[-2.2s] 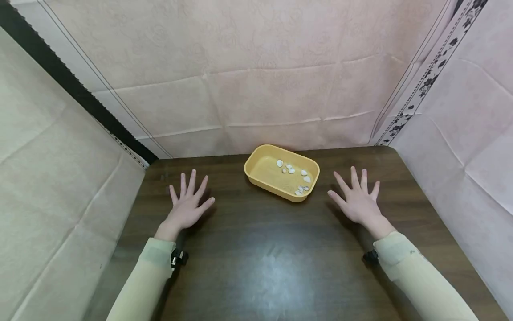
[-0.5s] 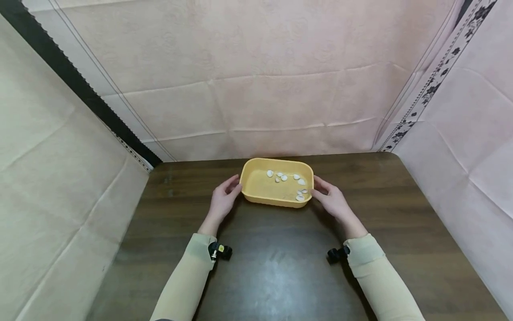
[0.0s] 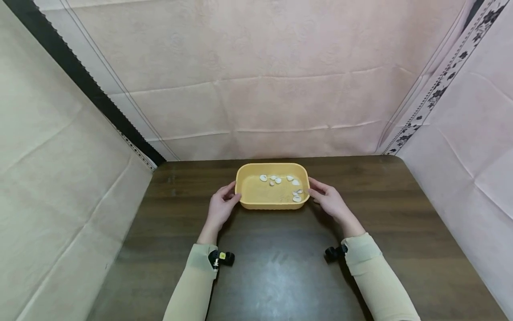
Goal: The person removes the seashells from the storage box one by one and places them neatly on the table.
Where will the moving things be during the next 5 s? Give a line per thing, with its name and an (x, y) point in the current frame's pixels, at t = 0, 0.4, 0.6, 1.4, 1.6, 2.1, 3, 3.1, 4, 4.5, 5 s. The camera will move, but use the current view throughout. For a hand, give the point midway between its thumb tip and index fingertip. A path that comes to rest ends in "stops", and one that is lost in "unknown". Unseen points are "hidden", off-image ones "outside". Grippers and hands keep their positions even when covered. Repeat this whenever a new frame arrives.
white seashell: (297, 199) (297, 199) (297, 199) (297, 199) (297, 199) (297, 199) hidden hidden hidden (285, 190) (285, 191)
right hand: (307, 183) (306, 183) (305, 182) (305, 181) (306, 179) (294, 179) (289, 191) (289, 191) (286, 190) stops

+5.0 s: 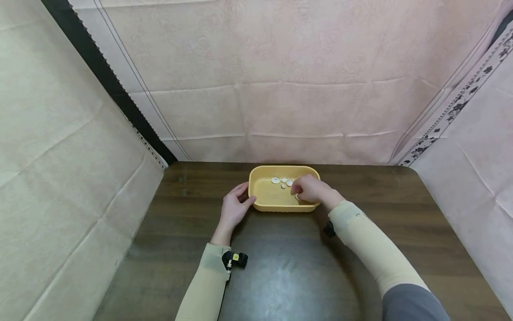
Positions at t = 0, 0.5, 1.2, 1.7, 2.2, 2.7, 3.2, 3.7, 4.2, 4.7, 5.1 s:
white seashell: (298, 197) (294, 189) (297, 195) (288, 205) (280, 216) (274, 224) (267, 225) stops
right hand: (294, 195) (291, 188) (292, 195) (284, 206) (277, 217) (270, 225) (263, 227) stops

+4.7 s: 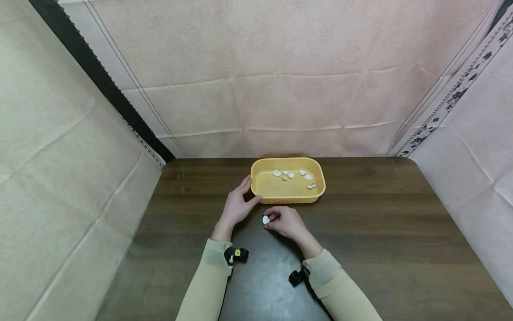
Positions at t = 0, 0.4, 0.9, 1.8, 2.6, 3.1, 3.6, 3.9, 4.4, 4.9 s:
right hand: (262, 221) (263, 221) (263, 222) (264, 221) (273, 200) (278, 183) (279, 179) (278, 177) (275, 172) (274, 173)

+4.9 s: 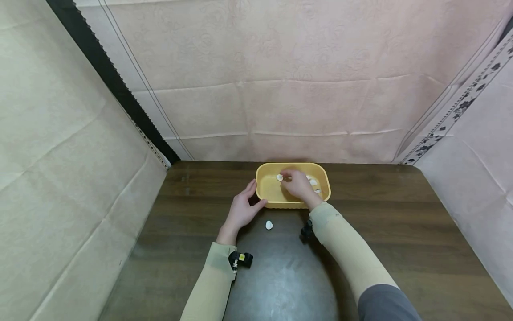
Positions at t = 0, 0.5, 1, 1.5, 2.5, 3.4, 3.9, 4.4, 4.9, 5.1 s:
white seashell: (280, 177) (279, 177) (278, 179) (277, 180) (277, 181) (277, 180) (281, 179) (287, 179) (298, 179) (301, 183)
right hand: (279, 178) (278, 179) (276, 180) (276, 181) (276, 181) (275, 181) (279, 179) (285, 180) (295, 180) (298, 184)

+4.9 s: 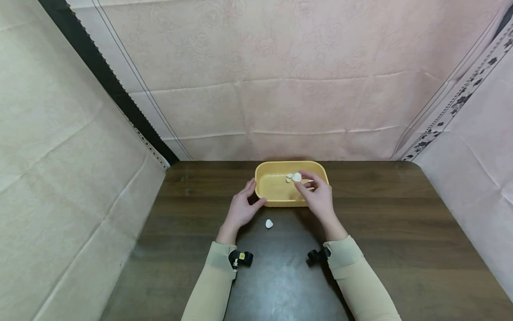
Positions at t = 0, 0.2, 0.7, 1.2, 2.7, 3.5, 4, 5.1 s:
white seashell: (297, 177) (300, 181) (292, 199) (286, 214) (278, 223) stops
right hand: (294, 178) (297, 182) (290, 202) (284, 217) (276, 226) stops

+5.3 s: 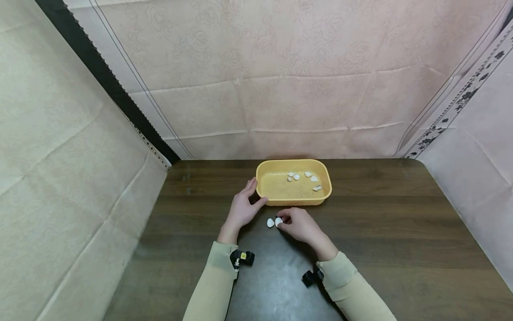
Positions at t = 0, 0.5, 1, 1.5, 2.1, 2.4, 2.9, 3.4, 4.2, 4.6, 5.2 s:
right hand: (275, 221) (276, 221) (280, 216) (291, 190) (293, 178) (294, 176) (293, 178) (291, 183) stops

